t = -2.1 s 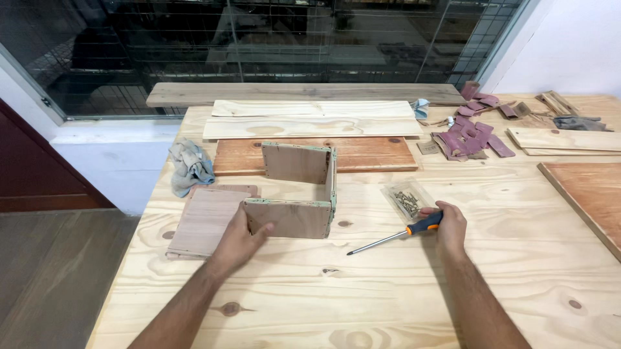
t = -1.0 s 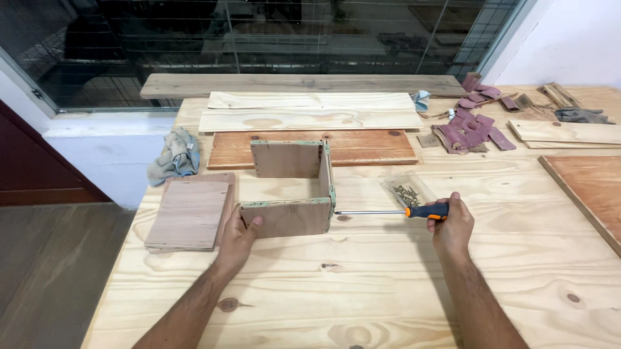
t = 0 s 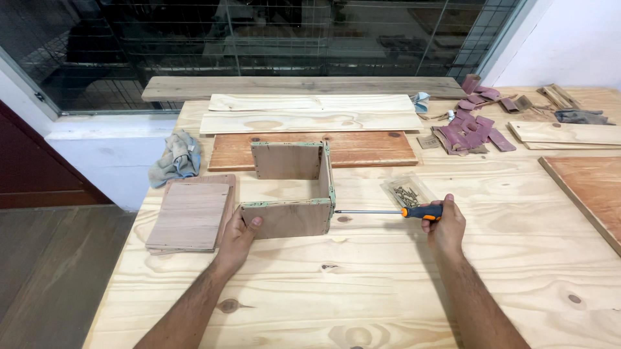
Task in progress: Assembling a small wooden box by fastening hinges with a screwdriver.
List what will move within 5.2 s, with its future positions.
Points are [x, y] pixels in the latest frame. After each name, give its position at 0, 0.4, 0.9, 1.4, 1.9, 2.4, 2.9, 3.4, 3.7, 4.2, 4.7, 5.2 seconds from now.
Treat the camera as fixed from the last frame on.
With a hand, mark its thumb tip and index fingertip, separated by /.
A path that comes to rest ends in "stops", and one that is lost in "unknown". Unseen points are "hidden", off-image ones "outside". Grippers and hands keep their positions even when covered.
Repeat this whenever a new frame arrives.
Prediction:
screwdriver with dark blue and orange handle: [404, 212] [403, 212] [395, 216] [400, 213] [401, 213] [397, 222] [400, 221] [397, 224] [394, 223] [400, 196] [345, 128] [298, 113]
three-sided plywood box: [294, 191] [295, 190] [292, 190] [291, 189] [290, 189] [291, 189] [291, 189] [290, 190] [287, 189] [305, 181] [312, 180] [312, 181]
small metal screw: hidden hidden hidden [331, 213] [331, 214] [330, 214] [332, 214] [330, 215] [325, 217] [306, 195] [301, 182] [301, 182]
left hand: [258, 213]/[261, 202] [259, 213]/[261, 203] [254, 212]/[254, 195] [253, 207]/[255, 189] [255, 213]/[256, 193] [253, 212]/[253, 191] [253, 212]/[251, 192] [256, 212]/[242, 185] [317, 229]/[305, 196] [298, 196]/[284, 179] [293, 188]/[280, 193] [295, 191]/[285, 191]
right hand: [451, 196]/[434, 203] [450, 196]/[433, 203] [440, 195]/[426, 202] [450, 197]/[434, 203] [450, 201]/[438, 206] [430, 216]/[428, 217] [433, 216]/[433, 216] [427, 218]/[422, 221] [427, 219]/[426, 217] [439, 198]/[464, 177] [355, 101]/[381, 49] [273, 82]/[287, 27]

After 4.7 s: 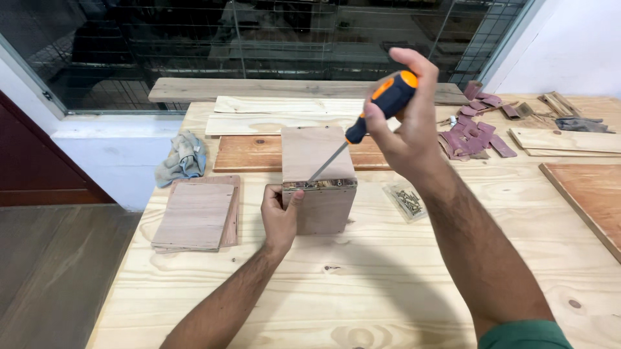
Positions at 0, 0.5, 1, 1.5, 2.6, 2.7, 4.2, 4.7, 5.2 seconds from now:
screwdriver with dark blue and orange handle: [357, 131] [312, 116] [320, 114] [312, 117] [317, 124] [316, 120] [321, 113] [329, 114] [321, 118]
left hand: [301, 190]/[288, 195] [302, 193]/[292, 193] [302, 194]/[296, 187] [301, 193]/[297, 189] [302, 193]/[301, 181] stops
right hand: [368, 105]/[394, 56] [290, 85]/[305, 33] [306, 83]/[315, 51] [307, 10]/[307, 66] [300, 50]/[329, 70] [298, 43]/[327, 66] [330, 8]/[315, 47] [341, 13]/[333, 46] [331, 13]/[320, 53]

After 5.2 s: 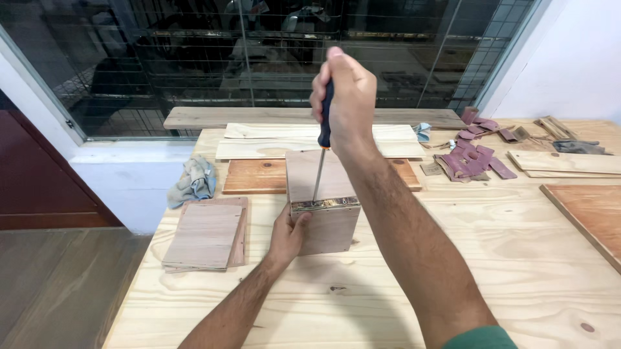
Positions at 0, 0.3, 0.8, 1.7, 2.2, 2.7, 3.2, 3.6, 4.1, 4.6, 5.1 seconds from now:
screwdriver with dark blue and orange handle: [325, 139] [329, 133] [326, 134] [329, 135] [337, 131] [331, 134] [324, 136] [331, 132] [330, 137] stops
right hand: [333, 51]/[325, 84] [326, 49]/[328, 78] [340, 51]/[322, 73] [335, 41]/[322, 86] [361, 41]/[345, 75] [349, 54]/[337, 77] [311, 61]/[323, 89] [336, 53]/[330, 74] [333, 64]/[347, 88] [342, 65]/[352, 92] [335, 59]/[348, 90]

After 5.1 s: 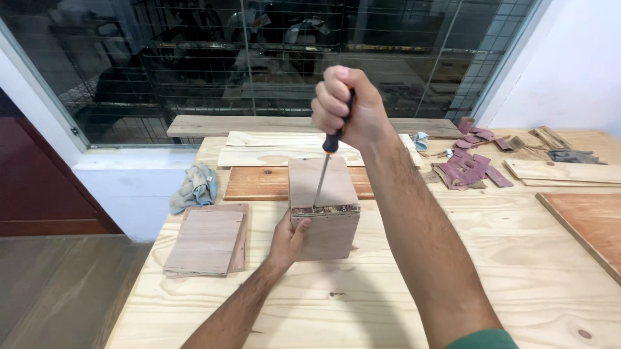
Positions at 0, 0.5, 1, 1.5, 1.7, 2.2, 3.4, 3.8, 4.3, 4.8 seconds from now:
screwdriver with dark blue and orange handle: [331, 144] [328, 144] [327, 143] [326, 151] [325, 136] [323, 134] [324, 137] stops
left hand: [308, 218]/[308, 206] [309, 218]/[308, 205] [308, 218]/[307, 207] [308, 216]/[308, 210] [308, 217]/[308, 205] [308, 218]/[308, 205] [302, 121]/[322, 110] [341, 131]/[314, 130] [337, 142]/[335, 134] [324, 131]/[340, 131]
right hand: [335, 71]/[347, 99] [357, 61]/[343, 100] [361, 59]/[346, 95] [344, 68]/[335, 108] [327, 57]/[315, 80] [327, 58]/[312, 78] [328, 81]/[320, 74] [302, 90]/[320, 75] [331, 86]/[313, 73] [326, 91]/[314, 47]

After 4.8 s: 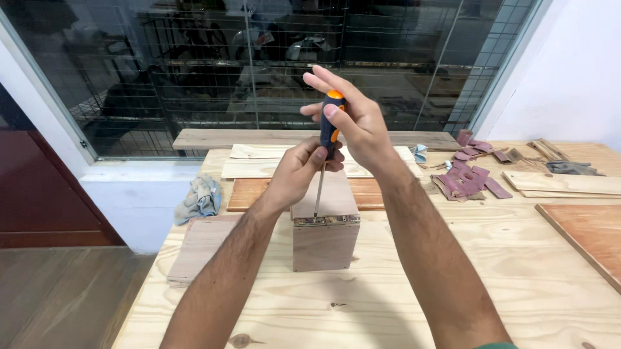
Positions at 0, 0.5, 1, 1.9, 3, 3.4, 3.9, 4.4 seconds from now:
screwdriver with dark blue and orange handle: [327, 152] [317, 148] [317, 150] [313, 147] [259, 146] [305, 161] [357, 157] [360, 159]
small metal screw: [314, 218] [315, 215] [316, 215] [313, 215] [361, 209] hidden hidden hidden
left hand: [325, 145]/[340, 144] [311, 137]/[337, 141] [308, 137]/[336, 139] [330, 144]/[316, 135] [243, 131]/[252, 119] [299, 153]/[309, 132] [369, 156]/[376, 142] [369, 159]/[374, 140]
right hand: [326, 108]/[316, 68] [322, 103]/[315, 75] [326, 106]/[316, 79] [347, 137]/[331, 134] [363, 217]/[361, 208] [411, 222]/[416, 216] [361, 138]/[372, 98] [363, 139]/[373, 97]

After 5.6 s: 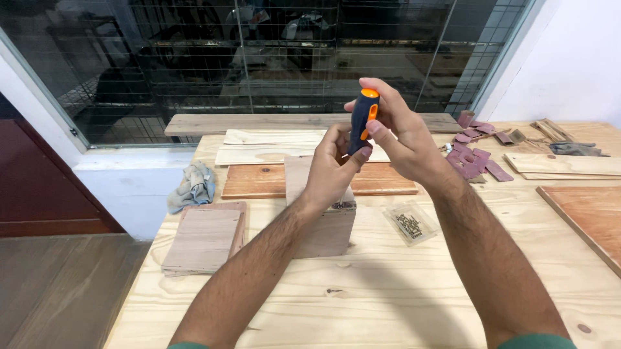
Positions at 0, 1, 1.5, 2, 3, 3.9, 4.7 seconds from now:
left hand: [371, 148]/[365, 125] [327, 218]/[320, 194] [328, 218]/[321, 196] [328, 219]/[320, 196] [329, 220]/[320, 197] [327, 218]/[318, 209] [327, 216]/[317, 208]
right hand: [367, 121]/[361, 80] [374, 75]/[375, 99] [357, 57]/[368, 95] [345, 85]/[369, 116] [345, 70]/[351, 101] [354, 69]/[371, 109] [361, 68]/[369, 94]

